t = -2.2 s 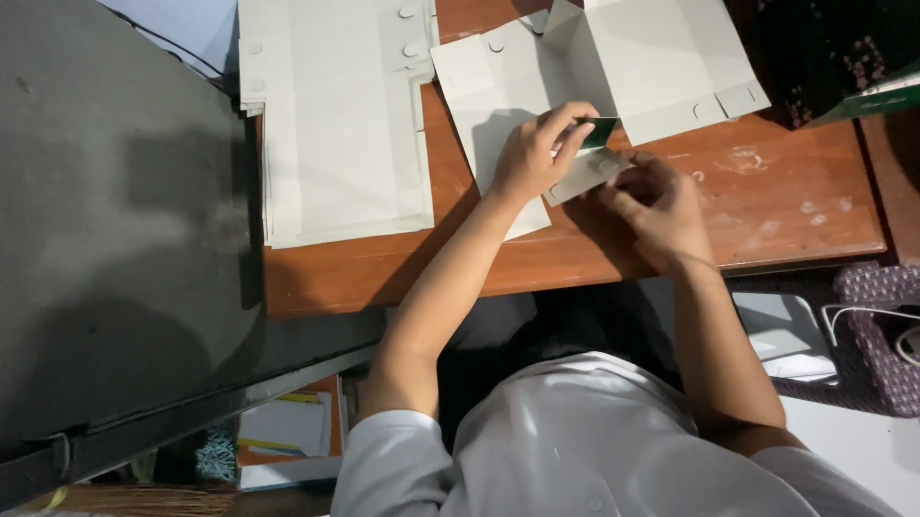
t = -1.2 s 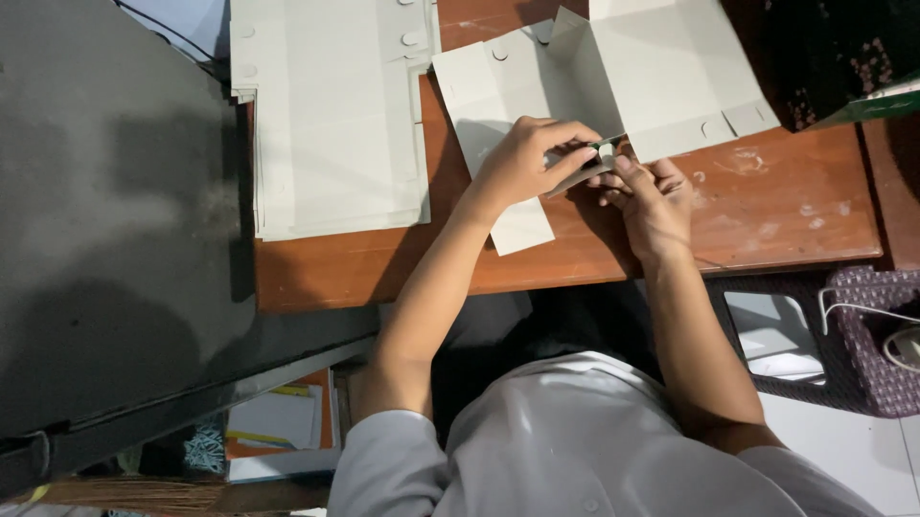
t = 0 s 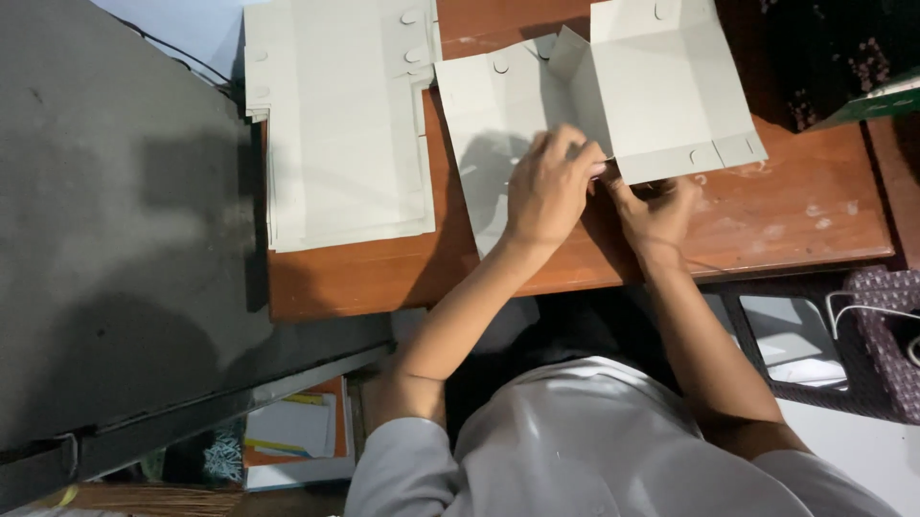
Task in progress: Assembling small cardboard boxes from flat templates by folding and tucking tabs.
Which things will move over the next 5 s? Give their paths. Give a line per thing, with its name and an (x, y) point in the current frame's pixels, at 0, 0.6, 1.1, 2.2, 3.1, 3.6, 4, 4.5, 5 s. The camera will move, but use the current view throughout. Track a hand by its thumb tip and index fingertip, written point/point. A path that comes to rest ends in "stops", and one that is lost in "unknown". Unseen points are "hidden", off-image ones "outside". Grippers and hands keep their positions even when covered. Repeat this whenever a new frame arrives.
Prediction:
green and white cardboard box: (582, 101) (591, 110) (569, 105) (592, 89) (579, 74) (581, 66) (578, 66) (566, 62) (555, 69)
left hand: (599, 166)/(592, 165) (546, 79)/(530, 46) (532, 84)/(515, 95) (492, 78)/(503, 93) (497, 84)/(500, 104) (501, 79)/(495, 107) (501, 71)/(507, 90) (490, 81)/(514, 73) (512, 124)/(491, 122)
right hand: (616, 175)/(634, 173) (651, 98)/(651, 103) (555, 99)/(551, 48) (506, 80)/(513, 62) (523, 82)/(519, 85) (517, 89)/(518, 89) (513, 89)/(511, 79) (516, 98)/(519, 92) (499, 113)/(503, 129)

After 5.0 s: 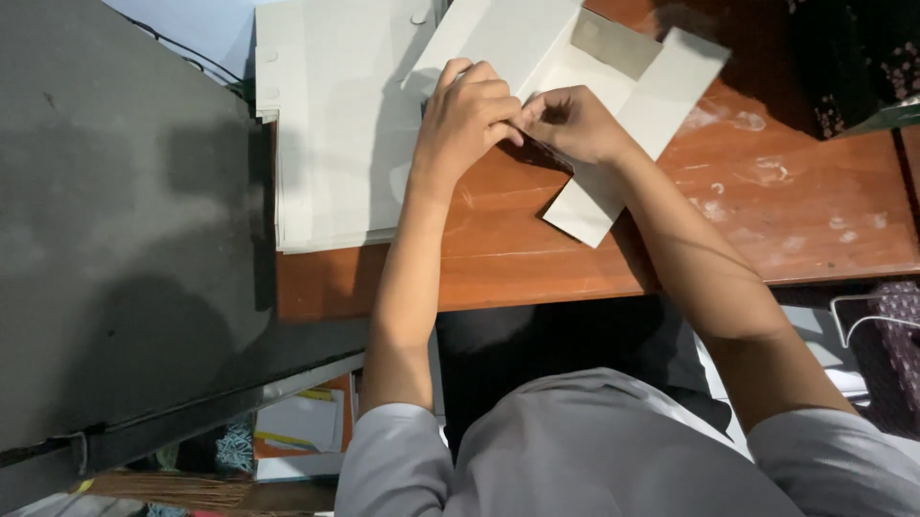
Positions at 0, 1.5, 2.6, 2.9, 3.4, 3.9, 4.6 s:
green and white cardboard box: (575, 75) (566, 83) (533, 69) (552, 71) (548, 76) (540, 69) (540, 66)
left hand: (529, 131)/(508, 129) (571, 141)/(582, 147) (506, 98)/(503, 93) (600, 152)/(583, 110) (599, 120)/(613, 117) (600, 120)/(601, 105) (595, 124)/(596, 109)
right hand: (515, 119)/(520, 135) (668, 50)/(666, 53) (619, 49)/(609, 40) (630, 92)/(649, 102) (622, 92)/(627, 110) (624, 93)/(612, 114) (613, 110)/(603, 124)

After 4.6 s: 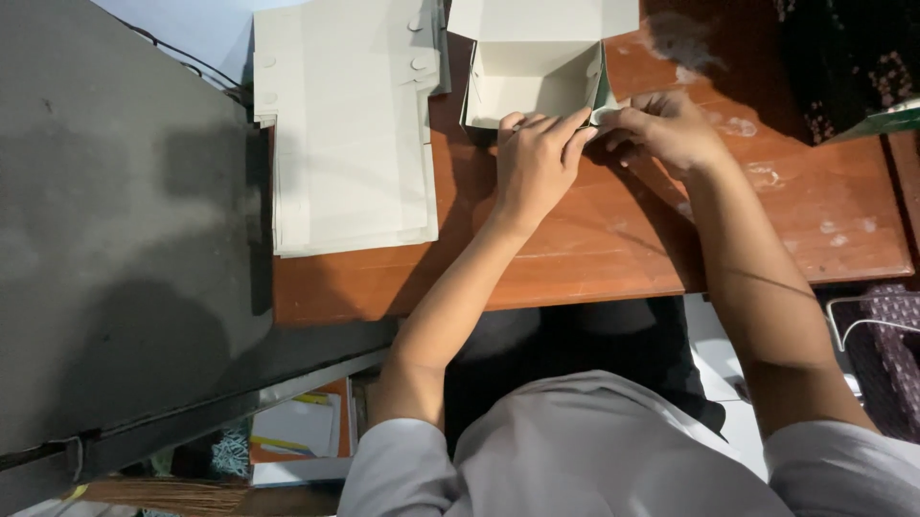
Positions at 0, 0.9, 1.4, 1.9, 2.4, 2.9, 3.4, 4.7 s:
green and white cardboard box: (535, 72) (532, 73) (556, 74) (581, 65) (574, 67) (576, 72) (578, 72) (578, 93)
left hand: (589, 128)/(590, 114) (587, 125)/(579, 130) (587, 137)/(580, 130) (560, 137)/(561, 130) (559, 142)/(562, 137) (565, 140)/(555, 137) (563, 138)/(560, 142) (504, 126)/(522, 122)
right hand: (607, 114)/(597, 128) (593, 118)/(592, 126) (613, 126)/(590, 108) (596, 133)/(579, 125) (565, 123)/(576, 134) (571, 127)/(578, 137) (566, 139)/(577, 141) (606, 99)/(599, 78)

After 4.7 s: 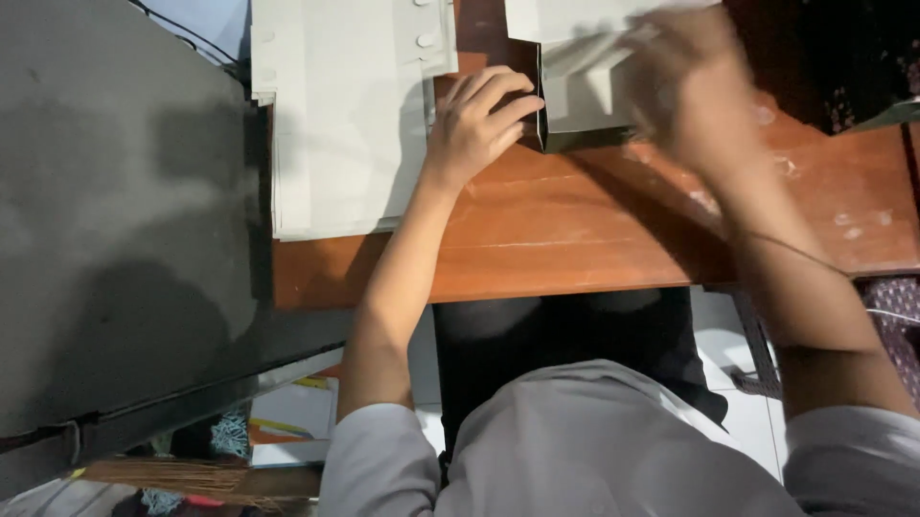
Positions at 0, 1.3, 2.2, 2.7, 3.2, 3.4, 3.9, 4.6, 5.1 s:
green and white cardboard box: (592, 75) (605, 62) (589, 67) (568, 76) (556, 77) (550, 81) (553, 84) (559, 83) (564, 87)
left hand: (513, 109)/(532, 104) (553, 114)/(554, 122) (559, 120)/(558, 116) (555, 138)/(550, 138) (543, 134)/(560, 143) (547, 141)/(560, 146) (543, 153)/(559, 156) (559, 151)/(561, 151) (551, 145)/(557, 156)
right hand: (622, 81)/(616, 59) (568, 133)/(583, 130) (567, 143)/(576, 138) (562, 161)/(572, 146) (569, 136)/(574, 149) (561, 147)/(559, 155) (569, 151)/(570, 156) (577, 139)/(581, 154) (579, 152)/(578, 163)

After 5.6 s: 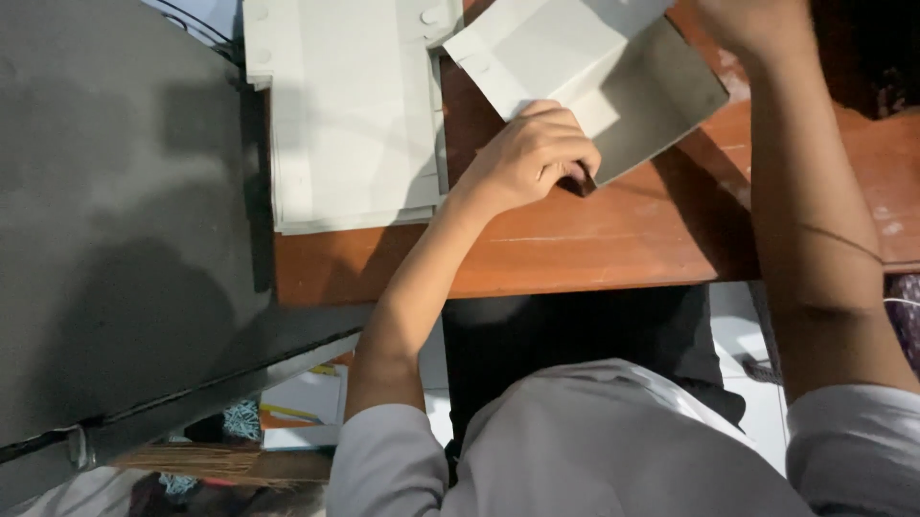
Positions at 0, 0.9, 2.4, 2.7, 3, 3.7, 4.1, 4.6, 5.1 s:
green and white cardboard box: (611, 83) (562, 91) (591, 102) (591, 94) (597, 109) (591, 98) (580, 92) (589, 86) (582, 96)
left hand: (587, 168)/(584, 176) (468, 69)/(456, 42) (482, 74)/(485, 61) (435, 4)/outside unknown
right hand: (639, 38)/(638, 25) outside/(661, 1) outside outside outside (690, 14)/outside (679, 27)/(708, 23) (679, 27)/(712, 20) (684, 18)/(711, 4)

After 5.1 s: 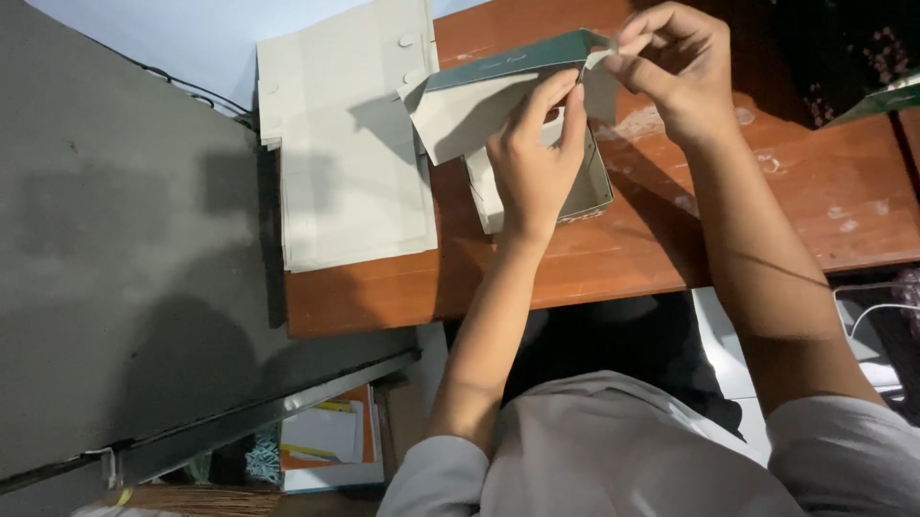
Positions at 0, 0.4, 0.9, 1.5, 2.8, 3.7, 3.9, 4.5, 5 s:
green and white cardboard box: (525, 129) (522, 131) (525, 105) (524, 105) (520, 102) (521, 96) (505, 95) (551, 93) (558, 87)
left hand: (574, 90)/(573, 74) (576, 95)/(575, 80) (596, 63)/(591, 57) (597, 74)/(591, 72) (589, 77)/(582, 57) (606, 74)/(596, 82) (589, 67)/(584, 77) (459, 84)/(479, 73) (465, 108)/(465, 124)
right hand: (605, 58)/(624, 45) (602, 64)/(617, 55) (620, 34)/(634, 29) (612, 39)/(637, 35) (605, 60)/(622, 55) (607, 56)/(622, 42) (614, 50)/(609, 23) (632, 21)/outside (480, 96)/(491, 97)

